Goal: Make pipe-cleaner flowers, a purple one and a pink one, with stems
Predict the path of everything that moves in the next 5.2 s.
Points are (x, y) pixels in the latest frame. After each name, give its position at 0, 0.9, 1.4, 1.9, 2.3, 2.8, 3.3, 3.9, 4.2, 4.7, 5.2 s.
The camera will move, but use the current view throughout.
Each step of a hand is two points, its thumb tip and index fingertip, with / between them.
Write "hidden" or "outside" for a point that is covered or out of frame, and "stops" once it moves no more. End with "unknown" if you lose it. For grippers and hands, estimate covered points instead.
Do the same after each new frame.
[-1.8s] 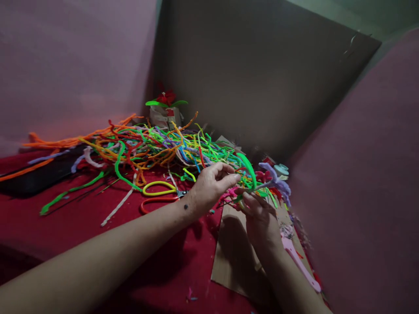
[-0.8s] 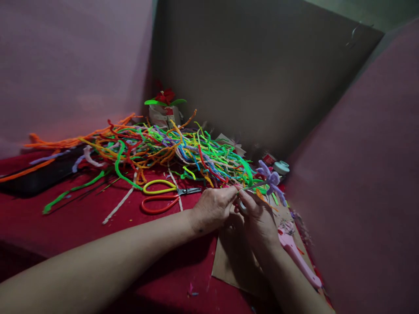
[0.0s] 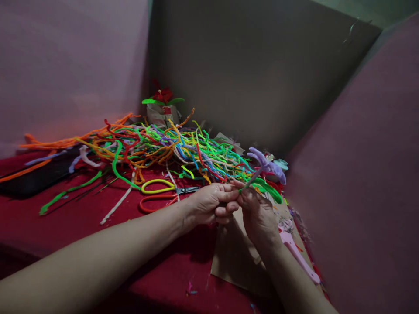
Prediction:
left hand: (243, 192)/(241, 199) (234, 193)/(240, 198) (243, 191)/(238, 199) (244, 199)/(240, 207) (235, 199)/(236, 201) (242, 191)/(239, 202) (242, 194)/(240, 202) (238, 199)/(239, 197) (235, 197)/(239, 198) (242, 191)/(240, 202) (242, 192)/(240, 201)

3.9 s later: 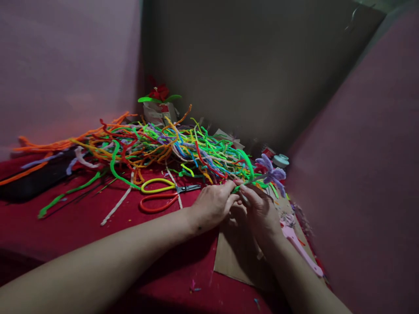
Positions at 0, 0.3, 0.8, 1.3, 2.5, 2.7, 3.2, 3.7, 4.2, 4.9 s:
purple pipe-cleaner flower with green leaf and stem: (258, 177) (257, 177) (259, 174) (258, 171) (256, 171) (256, 172) (257, 174) (254, 169) (254, 171) (260, 172)
left hand: (239, 196)/(240, 194) (236, 194)/(240, 195) (243, 188)/(242, 198) (243, 189)/(242, 198) (241, 187)/(238, 195) (242, 190)/(245, 192) (236, 197)/(236, 197) (237, 191)/(236, 199) (243, 189)/(235, 197) (243, 190)/(238, 199)

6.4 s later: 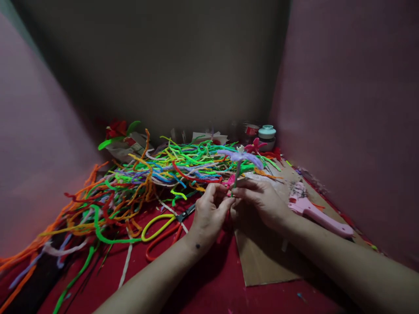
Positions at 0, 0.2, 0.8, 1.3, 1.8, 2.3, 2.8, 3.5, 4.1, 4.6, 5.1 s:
purple pipe-cleaner flower with green leaf and stem: (238, 168) (238, 169) (237, 167) (238, 170) (237, 169) (233, 177) (225, 184) (222, 182) (220, 184) (220, 185) (228, 183)
left hand: (235, 199)/(229, 194) (236, 202)/(232, 205) (233, 198)/(228, 207) (232, 198)/(227, 206) (234, 205)/(232, 214) (228, 197)/(225, 199) (234, 203)/(224, 216) (225, 201)/(225, 204) (231, 205)/(221, 216) (229, 206)/(222, 218) (231, 207)/(226, 213)
right hand: (234, 192)/(234, 192) (234, 191)/(233, 192) (229, 195)/(225, 193) (230, 197)/(228, 199) (230, 203)/(227, 200) (226, 207)/(224, 208) (222, 219)/(230, 227) (221, 217)/(214, 223) (221, 217)/(229, 233) (219, 223)/(223, 236) (220, 221)/(219, 233)

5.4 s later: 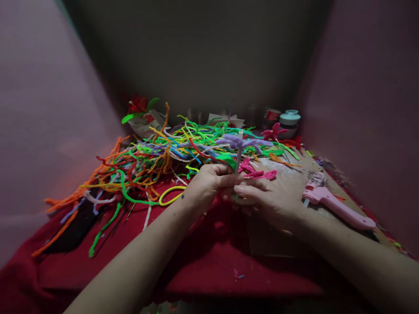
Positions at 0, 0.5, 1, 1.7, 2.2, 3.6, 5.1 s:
small tape roll with white perforated core: hidden (242, 206) (244, 205) (247, 199) (248, 203) (248, 200) (248, 196)
left hand: (247, 177)/(237, 184) (244, 178)/(236, 189) (240, 174)/(246, 184) (247, 175)/(235, 190) (242, 177)/(237, 189) (245, 177)/(238, 185) (245, 175)/(235, 183)
right hand: (233, 190)/(237, 203) (237, 195)/(220, 201) (236, 197)/(229, 207) (237, 187)/(240, 207) (237, 194)/(226, 201) (238, 188)/(233, 200) (240, 184)/(236, 198)

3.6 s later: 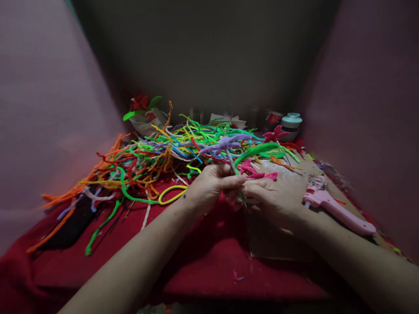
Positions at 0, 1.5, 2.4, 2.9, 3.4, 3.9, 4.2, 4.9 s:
purple pipe-cleaner flower with green leaf and stem: (232, 159) (236, 155) (233, 160) (236, 154) (231, 160) (237, 154) (239, 150) (243, 176)
small tape roll with white perforated core: (249, 201) (249, 197) (247, 200) (248, 200) (248, 202) (249, 202) (251, 201) (263, 211)
left hand: (248, 178)/(240, 186) (247, 176)/(237, 184) (243, 176)/(244, 166) (250, 178)/(240, 184) (242, 173)/(238, 185) (243, 175)/(250, 174) (242, 176)/(250, 171) (241, 183)/(236, 196)
right hand: (240, 189)/(234, 200) (241, 185)/(238, 199) (241, 191)/(228, 198) (240, 189)/(235, 199) (242, 187)/(229, 200) (241, 190)/(237, 206) (241, 192)/(241, 209) (250, 197)/(246, 212)

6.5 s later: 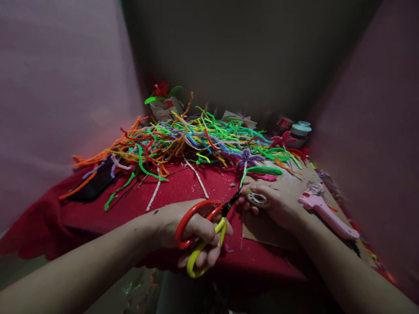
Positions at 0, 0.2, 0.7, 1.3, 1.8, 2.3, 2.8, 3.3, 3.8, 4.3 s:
purple pipe-cleaner flower with green leaf and stem: (245, 170) (246, 170) (245, 170) (245, 171) (245, 171) (245, 171) (245, 171) (245, 171) (252, 160) (255, 146)
scissors with red and yellow handles: (211, 223) (217, 221) (222, 219) (207, 199) (193, 186) stops
small tape roll with white perforated core: (257, 199) (258, 199) (257, 199) (261, 198) (259, 198) (260, 199) (261, 196) (257, 204) (261, 208) (268, 214)
left hand: (216, 240)/(233, 240) (221, 238)/(236, 235) (232, 239)/(228, 248) (205, 203)/(203, 202) (240, 192)/(244, 185) (247, 189)/(246, 196) (253, 196)/(249, 199) (240, 178)/(233, 182) (259, 175)/(246, 178) (249, 174)/(249, 171)
right hand: (249, 187)/(241, 194) (248, 187)/(243, 196) (249, 191)/(245, 202) (251, 187)/(245, 194) (254, 187)/(245, 195) (251, 191)/(249, 200) (252, 203)/(251, 189) (247, 206)/(251, 203) (250, 195)/(246, 198) (247, 181)/(247, 183)

